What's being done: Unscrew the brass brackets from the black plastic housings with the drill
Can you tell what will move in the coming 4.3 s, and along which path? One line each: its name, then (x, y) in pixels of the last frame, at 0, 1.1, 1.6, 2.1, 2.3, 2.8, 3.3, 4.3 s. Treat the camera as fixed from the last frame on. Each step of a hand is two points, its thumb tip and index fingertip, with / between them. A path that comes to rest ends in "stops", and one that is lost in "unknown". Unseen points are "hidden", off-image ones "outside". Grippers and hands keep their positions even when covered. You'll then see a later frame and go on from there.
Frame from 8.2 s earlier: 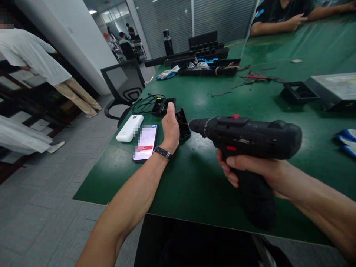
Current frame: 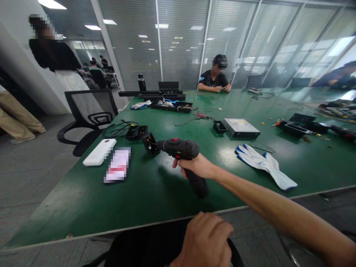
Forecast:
white and blue work gloves: (261, 163) (257, 160) (258, 159) (249, 176) (247, 176) (250, 180) (252, 184) (247, 202)
left hand: (223, 229)/(229, 228) (280, 179)/(277, 178) (276, 173)/(274, 177) (255, 213)/(254, 195) (268, 225)/(243, 189) unknown

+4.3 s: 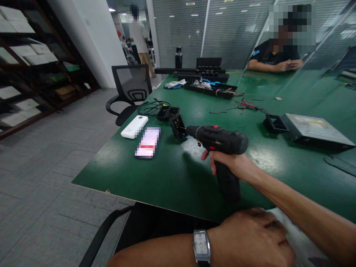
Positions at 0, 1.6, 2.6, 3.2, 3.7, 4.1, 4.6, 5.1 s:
black cordless drill: (220, 142) (227, 143) stops
white and blue work gloves: (303, 239) (287, 216) stops
left hand: (284, 247)/(272, 248) (172, 115)/(179, 115) stops
right hand: (208, 157)/(204, 160) (211, 156)/(208, 151) (211, 157)/(211, 160) (211, 157)/(209, 161) (211, 157)/(209, 161) (210, 155)/(205, 157) (209, 155)/(208, 159) (209, 155)/(208, 160)

